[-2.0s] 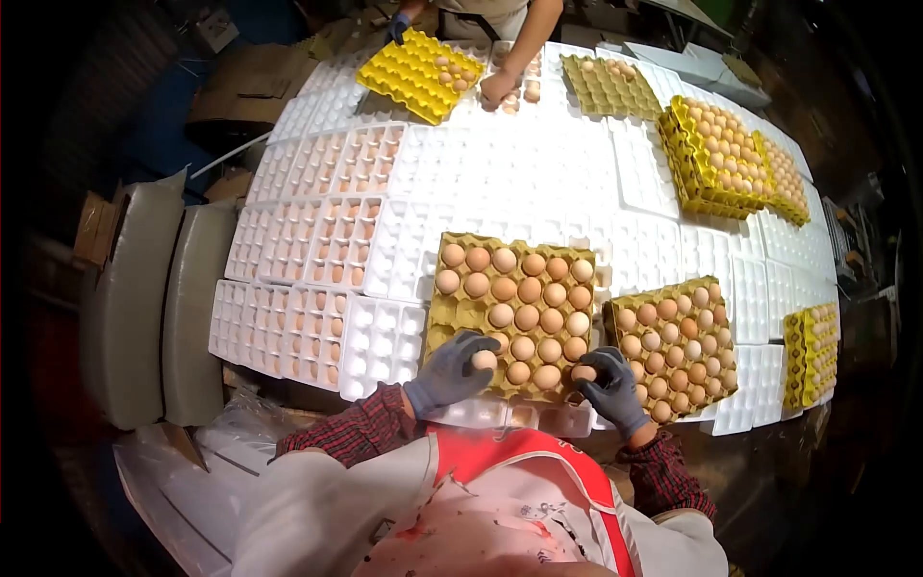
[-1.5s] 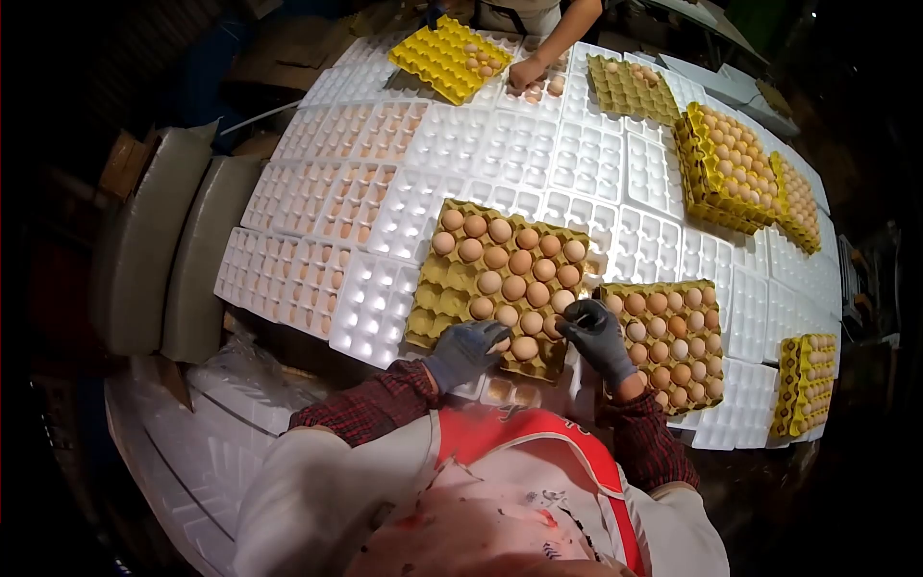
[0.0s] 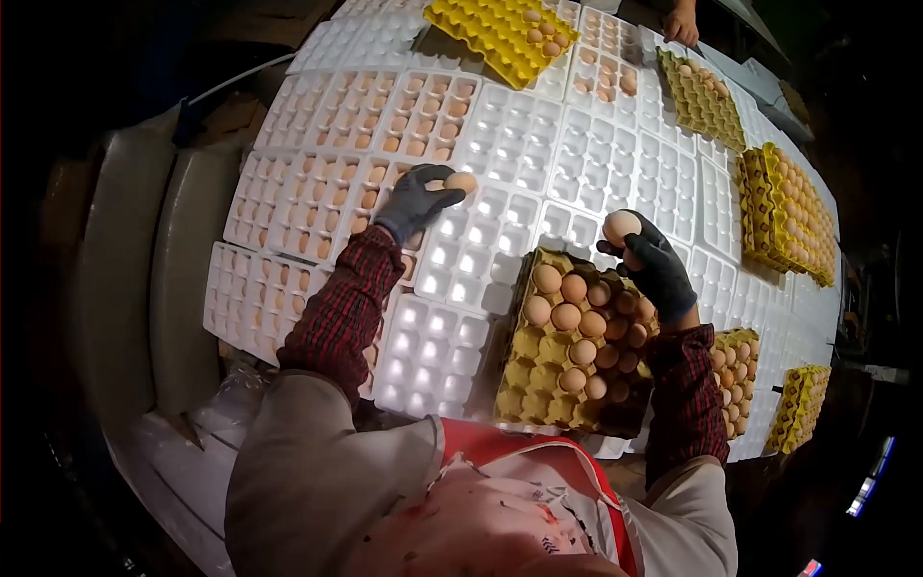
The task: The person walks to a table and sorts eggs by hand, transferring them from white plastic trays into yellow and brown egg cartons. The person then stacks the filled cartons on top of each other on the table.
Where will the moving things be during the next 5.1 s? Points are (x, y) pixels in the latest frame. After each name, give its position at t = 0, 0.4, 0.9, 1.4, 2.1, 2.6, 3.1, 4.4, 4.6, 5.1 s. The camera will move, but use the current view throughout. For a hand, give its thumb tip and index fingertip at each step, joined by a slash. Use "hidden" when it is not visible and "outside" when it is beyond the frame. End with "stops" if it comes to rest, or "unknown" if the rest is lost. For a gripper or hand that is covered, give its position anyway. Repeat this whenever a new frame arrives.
handful of brown eggs: (456, 183) (472, 157) (485, 161) (485, 161) (485, 161) (485, 161) (485, 161) hidden hidden hidden
handful of brown eggs: (625, 234) (531, 162) (527, 164) (527, 164) (527, 164) (527, 164) (527, 164) hidden hidden hidden
handful of brown eggs: hidden hidden hidden hidden (561, 321) (550, 273) (470, 124) (504, 113) stops
handful of brown eggs: hidden hidden hidden (572, 380) (600, 357) (597, 318) (559, 166) (546, 129) stops
handful of brown eggs: hidden hidden hidden hidden hidden hidden hidden hidden (616, 307) (618, 405)
handful of brown eggs: hidden hidden hidden hidden hidden hidden hidden (625, 387) (624, 392) (635, 367)
left hand: (458, 194)/(454, 181) (475, 166)/(481, 147) (519, 124)/(520, 106) (532, 334)/(549, 305) (561, 332)/(576, 301) (547, 279)/(543, 264) (483, 132)/(481, 114) (578, 317)/(598, 282) (584, 309)/(597, 276) (600, 406)/(613, 386)
right hand: (628, 244)/(616, 220) (537, 173)/(523, 155) (579, 155)/(582, 138) (567, 399)/(573, 377) (596, 371)/(609, 345) (596, 335)/(601, 311) (556, 160)/(555, 155) (627, 410)/(639, 387) (624, 408)/(631, 388) (639, 377)/(652, 352)

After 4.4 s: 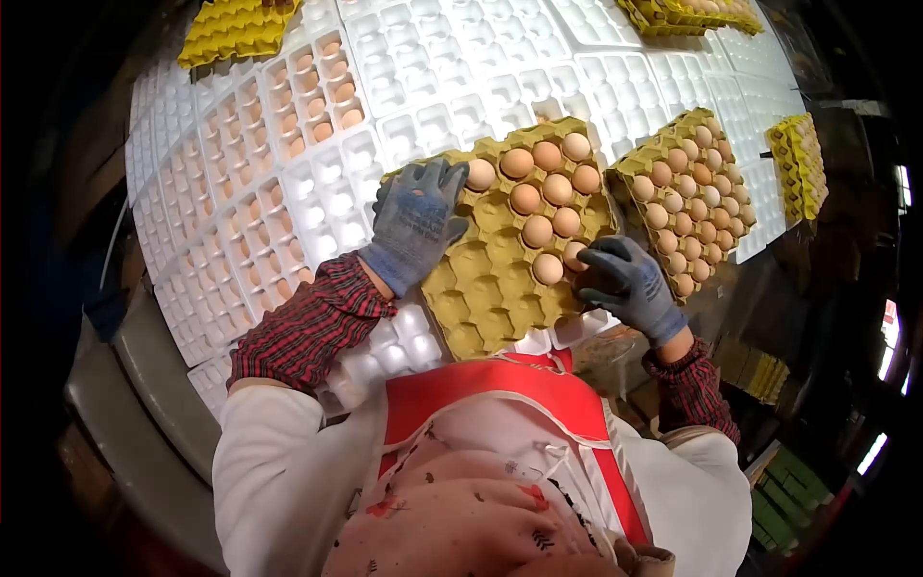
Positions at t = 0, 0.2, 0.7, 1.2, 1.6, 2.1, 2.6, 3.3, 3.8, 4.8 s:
handful of brown eggs: hidden (456, 197) (553, 285) (559, 256) (529, 205) (380, 86) (403, 83) stops
handful of brown eggs: (577, 257) (580, 261) (576, 230) (595, 181) (530, 68) (444, 70) (442, 62) stops
handful of brown eggs: hidden hidden hidden hidden hidden hidden hidden (483, 186) (488, 182) (370, 45)
handful of brown eggs: hidden hidden hidden hidden hidden hidden hidden (633, 156) (611, 137) (407, 32)
left hand: (464, 221)/(458, 172) (462, 210)/(450, 168) (562, 291)/(562, 264) (563, 261)/(548, 220) (541, 218)/(518, 178) (390, 93)/(376, 76) (439, 50)/(436, 28) (524, 195)/(512, 170) (528, 183)/(515, 147) (381, 43)/(368, 30)
right hand: (594, 282)/(590, 251) (590, 280)/(582, 255) (585, 237)/(582, 202) (602, 186)/(599, 162) (525, 76)/(502, 54) (424, 56)/(426, 35) (530, 71)/(527, 50) (616, 153)/(600, 127) (601, 155)/(586, 121) (404, 25)/(415, 12)

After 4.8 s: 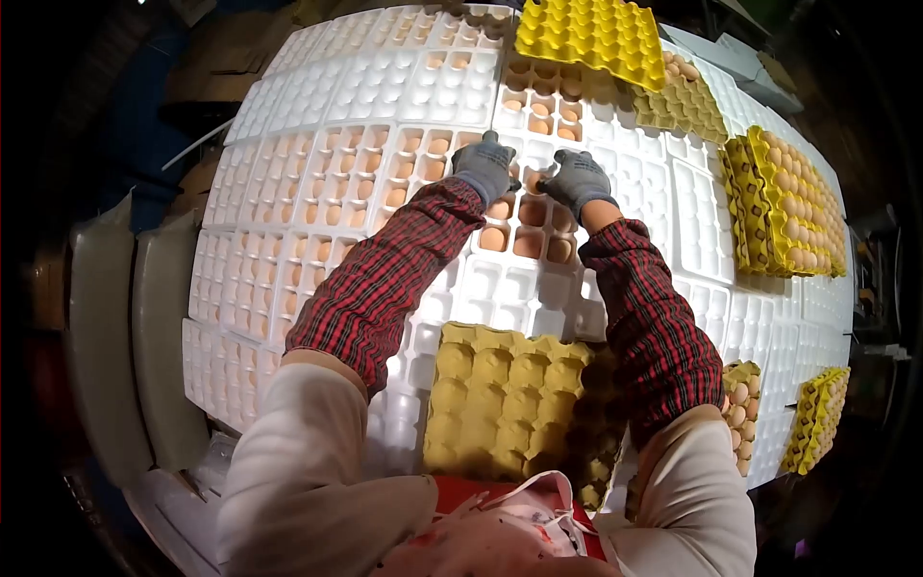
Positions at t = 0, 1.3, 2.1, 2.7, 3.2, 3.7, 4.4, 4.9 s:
brown pulp egg tray: (522, 411) (650, 434) (787, 390) (787, 390) (787, 390) (787, 390) (787, 390) hidden
brown pulp egg tray: (738, 411) (738, 411) (690, 442) (645, 413) stops
handful of brown eggs: hidden hidden hidden hidden (576, 490) (596, 502) (494, 433) (464, 384)
handful of brown eggs: hidden hidden hidden hidden (626, 483) (681, 449) (600, 422) (495, 380)
left hand: (515, 178)/(511, 155) (531, 533)/(533, 482) (670, 492)/(662, 469) (627, 458)/(612, 426) (572, 498)/(580, 479) (599, 512)/(611, 483) (482, 421)/(506, 406) (479, 394)/(485, 373)
right hand: (544, 173)/(559, 161) (714, 495)/(727, 466) (756, 427)/(743, 414) (723, 407)/(701, 396) (628, 498)/(637, 484) (674, 470)/(682, 438) (591, 458)/(587, 420) (503, 372)/(504, 345)

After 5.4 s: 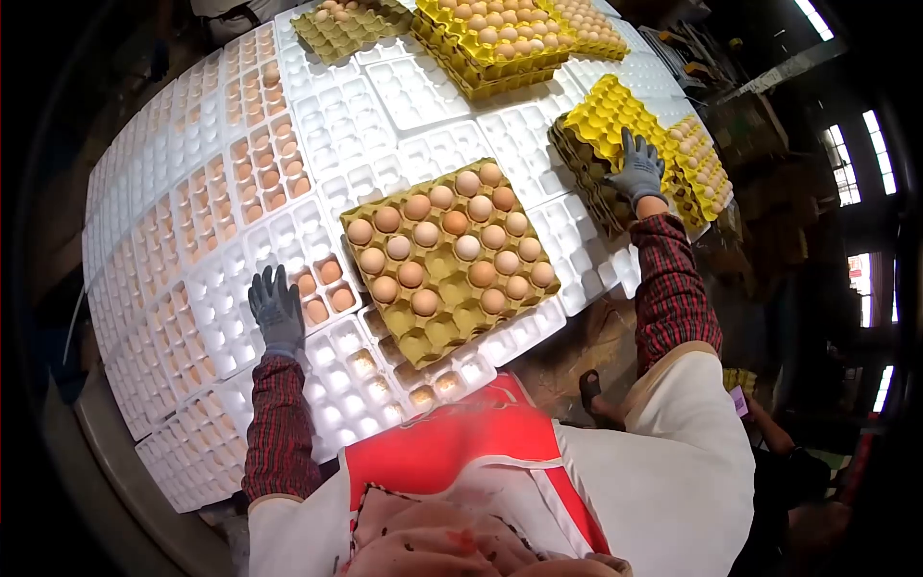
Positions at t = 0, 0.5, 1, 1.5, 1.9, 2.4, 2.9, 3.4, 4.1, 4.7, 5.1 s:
yellow egg tray: (629, 141) (654, 138) (629, 162) (620, 156) stops
handful of brown eggs: hidden hidden hidden (503, 301) (502, 303) (507, 291) (468, 266) (299, 306) (240, 246) (269, 252) (269, 252)
handful of brown eggs: hidden hidden hidden hidden hidden (528, 250) (502, 244) (392, 223) (291, 230) (305, 241) (305, 241)
handful of brown eggs: hidden hidden hidden hidden hidden hidden hidden hidden hidden (381, 292) (365, 263)
handful of brown eggs: hidden hidden hidden hidden hidden hidden hidden hidden hidden (425, 305) (413, 271)
left hand: (292, 288)/(280, 265) (387, 312)/(372, 285) (507, 303)/(498, 279) (509, 320)/(495, 294) (512, 316)/(496, 291) (524, 298)/(514, 277) (477, 281)/(465, 268) (281, 301)/(302, 277) (240, 226)/(227, 215) (394, 304)/(374, 272) (384, 272)/(374, 251)
right hand: (601, 172)/(616, 131) (679, 189)/(671, 166) (670, 193)/(660, 179) (660, 194)/(648, 183) (599, 221)/(601, 187) (544, 259)/(528, 242) (522, 269)/(505, 252) (392, 234)/(368, 211) (285, 234)/(273, 216) (437, 316)/(421, 287) (423, 277)/(410, 257)

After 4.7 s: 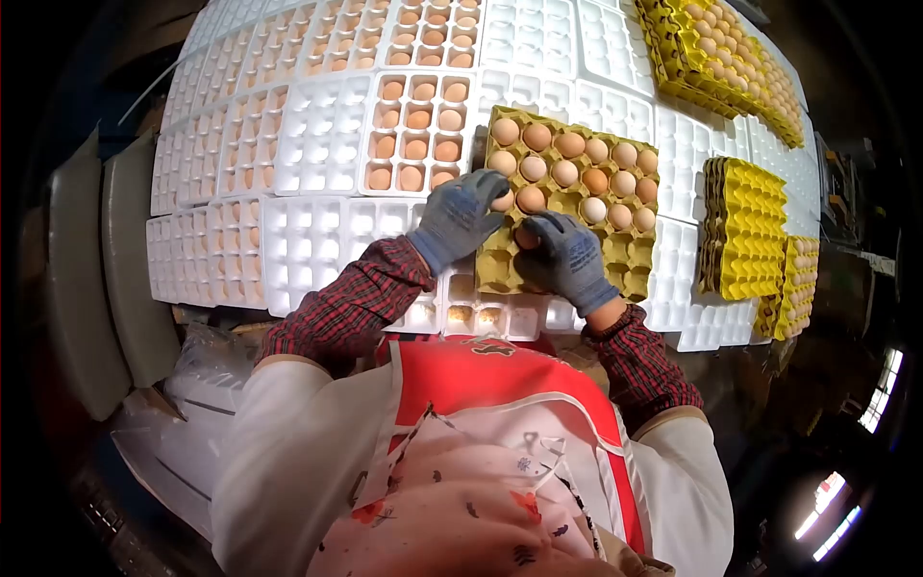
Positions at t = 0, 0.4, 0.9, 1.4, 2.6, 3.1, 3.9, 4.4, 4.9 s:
handful of brown eggs: (499, 199) (496, 163) (494, 134) (343, 151) (303, 171) (303, 171) (303, 171) hidden hidden
handful of brown eggs: (528, 237) (537, 199) (567, 163) (430, 128) (339, 160) (339, 160) (339, 160) hidden hidden
handful of brown eggs: hidden hidden hidden hidden (596, 212) (612, 211) (577, 146) (310, 128) (325, 111)
handful of brown eggs: hidden hidden hidden hidden (647, 220) (658, 197) (652, 122) (336, 109) (324, 97)
left hand: (502, 217)/(503, 177) (509, 183)/(511, 158) (497, 140)/(498, 112) (349, 158)/(357, 134) (590, 236)/(593, 201) (627, 238)/(627, 212) (587, 160)/(566, 131) (315, 124)/(310, 107) (323, 84)/(312, 69)
right hand: (534, 254)/(538, 218) (545, 211)/(544, 185) (573, 175)/(570, 160) (420, 142)/(409, 120) (644, 239)/(646, 210) (657, 201)/(657, 176) (641, 129)/(637, 96) (353, 119)/(330, 100) (344, 153)/(340, 124)

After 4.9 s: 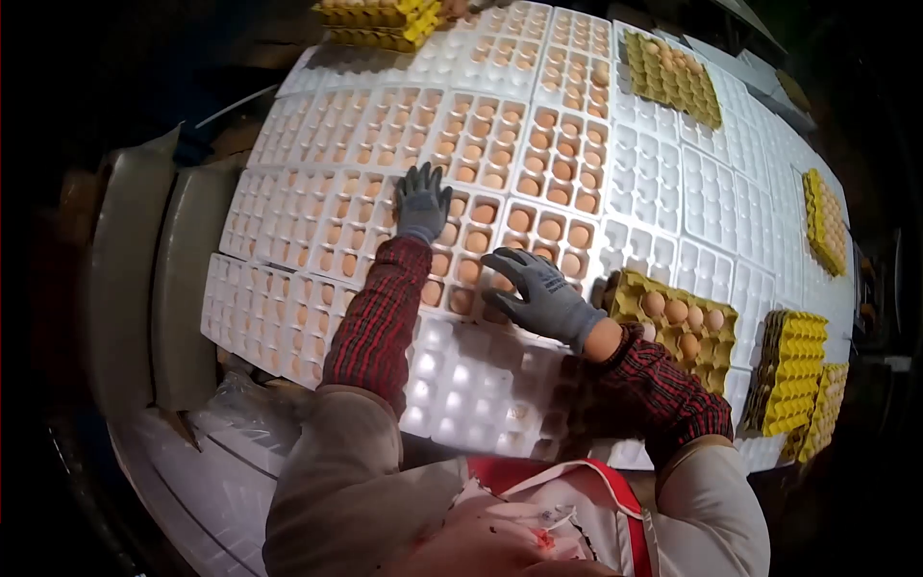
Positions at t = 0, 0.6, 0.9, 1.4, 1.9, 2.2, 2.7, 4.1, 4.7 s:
brown pulp egg tray: (663, 339) (663, 339) (663, 339) (663, 339) (663, 339) (663, 339) (663, 339) (792, 370) (802, 389)
handful of brown eggs: hidden (656, 340) (670, 348) (693, 314) (648, 294) (601, 343) (393, 363) (402, 348) (402, 348)
handful of brown eggs: hidden (694, 349) (697, 349) (723, 326) (697, 314) (726, 308) (430, 359) (438, 358) (438, 358)
left hand: (448, 190)/(438, 169) (649, 354)/(659, 326) (671, 348)/(665, 320) (685, 322)/(692, 293) (653, 302)/(648, 281) (583, 331)/(611, 320) (401, 368)/(386, 344) (702, 454)/(707, 431) (667, 443)/(675, 424)
right hand: (491, 296)/(488, 261) (696, 358)/(699, 345) (694, 360)/(702, 338) (724, 334)/(721, 323) (702, 323)/(702, 307) (725, 314)/(716, 296) (441, 363)/(424, 353) (795, 418)/(802, 410) (683, 446)/(694, 428)

